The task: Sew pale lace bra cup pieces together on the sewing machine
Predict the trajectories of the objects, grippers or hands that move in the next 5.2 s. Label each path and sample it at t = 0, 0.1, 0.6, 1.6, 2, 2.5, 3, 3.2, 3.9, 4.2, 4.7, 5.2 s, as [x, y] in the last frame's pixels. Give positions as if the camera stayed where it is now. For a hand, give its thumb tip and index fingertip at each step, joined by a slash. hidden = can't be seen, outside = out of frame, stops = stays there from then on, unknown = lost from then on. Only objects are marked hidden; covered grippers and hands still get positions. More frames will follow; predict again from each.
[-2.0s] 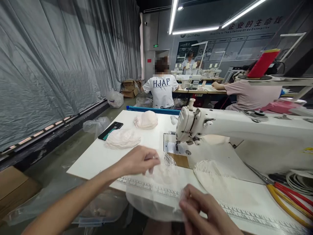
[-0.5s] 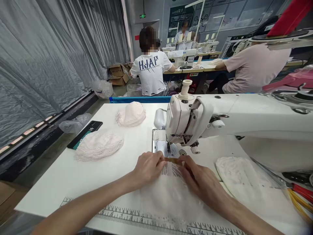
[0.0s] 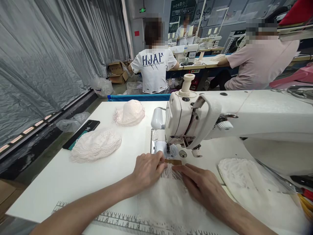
pale lace bra cup piece with sheer mesh lining: [169, 195] [169, 195] [168, 198] [168, 168] [168, 173] [169, 172] [168, 168] [168, 170] [167, 168] [167, 168] [168, 166] [167, 157]
left hand: [163, 161]/[162, 161] [164, 162]/[162, 161] [167, 169]/[172, 169] unknown
right hand: [183, 172]/[173, 169] [183, 173]/[173, 169] [183, 173]/[179, 169] [185, 158]/[173, 156] [182, 168]/[174, 163] [177, 188]/[175, 187] [176, 181]/[171, 181] [178, 186]/[174, 189] [178, 195]/[170, 197] [179, 195]/[171, 197] [177, 198]/[173, 200] [173, 182]/[173, 162]

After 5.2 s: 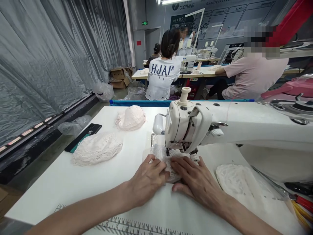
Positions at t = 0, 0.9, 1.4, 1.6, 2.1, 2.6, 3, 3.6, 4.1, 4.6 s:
pale lace bra cup piece with sheer mesh lining: [166, 162] [165, 152] [164, 152] [165, 152] [165, 150] [155, 184] [155, 212] outside outside outside
left hand: [165, 178]/[167, 177] [163, 165]/[169, 163] [163, 165]/[167, 165] [162, 164]/[167, 166] [162, 161]/[165, 157] [178, 220]/[173, 205] [170, 180]/[165, 174] outside outside outside
right hand: [172, 186]/[172, 166] [175, 177]/[172, 164] [176, 177]/[174, 167] [176, 176]/[174, 166] [178, 168]/[175, 162] [172, 176]/[172, 165] [174, 181]/[171, 178] outside unknown

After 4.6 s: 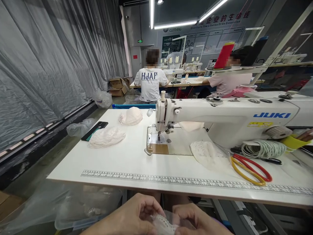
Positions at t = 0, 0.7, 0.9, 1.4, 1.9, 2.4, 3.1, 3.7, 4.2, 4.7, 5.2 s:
pale lace bra cup piece with sheer mesh lining: [164, 225] [163, 224] [162, 220] [160, 223] [163, 229] [160, 226] [161, 233] [165, 226] [164, 222] [162, 219] [162, 219]
left hand: outside/[166, 219] [161, 224]/[157, 217] [163, 232]/[162, 220] [165, 224]/[161, 222] [165, 228]/[163, 225] [161, 217]/[158, 222] [169, 223]/[162, 231] [163, 223]/[161, 215] [157, 220]/[151, 211] [155, 218]/[151, 213] [156, 217]/[152, 210]
right hand: [174, 234]/outside [172, 225]/[174, 229] [170, 225]/[172, 228] [172, 231]/[172, 229] [167, 226]/[171, 233] [173, 230]/[172, 231] outside [169, 226]/[175, 233] [167, 219]/[174, 229] [165, 216]/[173, 227] [166, 217]/[174, 226]

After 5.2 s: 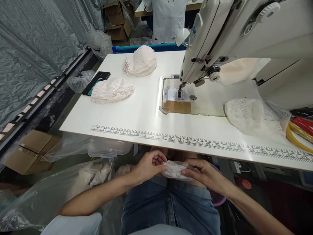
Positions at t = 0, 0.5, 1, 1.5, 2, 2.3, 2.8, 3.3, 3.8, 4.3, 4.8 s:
pale lace bra cup piece with sheer mesh lining: [176, 170] [176, 172] [177, 172] [177, 177] [175, 180] [176, 179] [174, 178] [174, 180] [175, 174] [172, 172] [173, 177]
left hand: [170, 169]/[166, 163] [169, 169]/[167, 166] [171, 168]/[165, 168] [171, 173]/[169, 164] [171, 177]/[165, 176] [170, 174]/[163, 173] [169, 172]/[162, 172] [172, 177]/[171, 173] [172, 168]/[167, 170] [173, 171]/[166, 167] [173, 175]/[170, 170]
right hand: [181, 170]/[186, 175] [180, 170]/[184, 176] [180, 171]/[183, 176] [183, 177]/[185, 183] [184, 178]/[186, 187] [186, 181]/[185, 184] [179, 178]/[183, 183] [178, 177]/[179, 181] [181, 171]/[185, 180] [177, 175]/[178, 174] [174, 172]/[178, 179]

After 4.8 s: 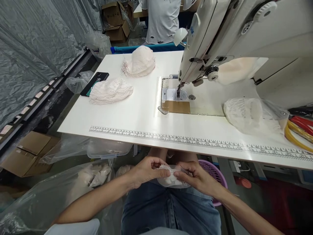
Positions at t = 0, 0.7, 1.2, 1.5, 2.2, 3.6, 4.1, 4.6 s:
pale lace bra cup piece with sheer mesh lining: [173, 178] [170, 177] [172, 179] [171, 179] [172, 179] [198, 215] [182, 195] [175, 154]
left hand: [173, 175]/[169, 170] [170, 168]/[163, 171] [173, 179]/[167, 176] [172, 176]/[167, 176] [175, 178]/[167, 177] [200, 207]/[189, 194] [202, 189]/[190, 177] [178, 129]/[173, 126]
right hand: [174, 173]/[178, 180] [174, 179]/[177, 179] [173, 177]/[178, 182] [175, 180]/[178, 183] [181, 188]/[181, 185] [211, 208]/[199, 199] [204, 180]/[193, 185] [201, 141]/[190, 145]

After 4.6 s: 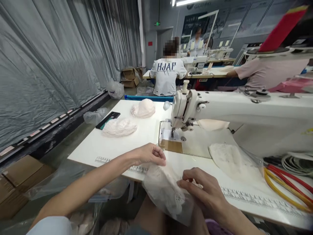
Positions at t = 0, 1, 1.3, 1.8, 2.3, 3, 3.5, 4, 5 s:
pale lace bra cup piece with sheer mesh lining: [167, 191] [163, 157] [164, 148] [165, 138] [162, 132] [163, 131] [162, 130] [161, 150] [180, 222]
left hand: [170, 166]/[167, 163] [167, 142]/[170, 146] [165, 137]/[171, 140] [165, 132]/[167, 137] [168, 138]/[171, 141] [169, 142]/[172, 143] [167, 141]/[172, 137] [174, 159]/[178, 159] [188, 227]/[182, 196]
right hand: [188, 180]/[180, 183] [177, 147]/[172, 151] [179, 143]/[172, 145] [179, 140]/[173, 137] [179, 142]/[173, 140] [181, 142]/[175, 140] [181, 140]/[176, 139] [177, 148]/[176, 149] [191, 216]/[187, 215]

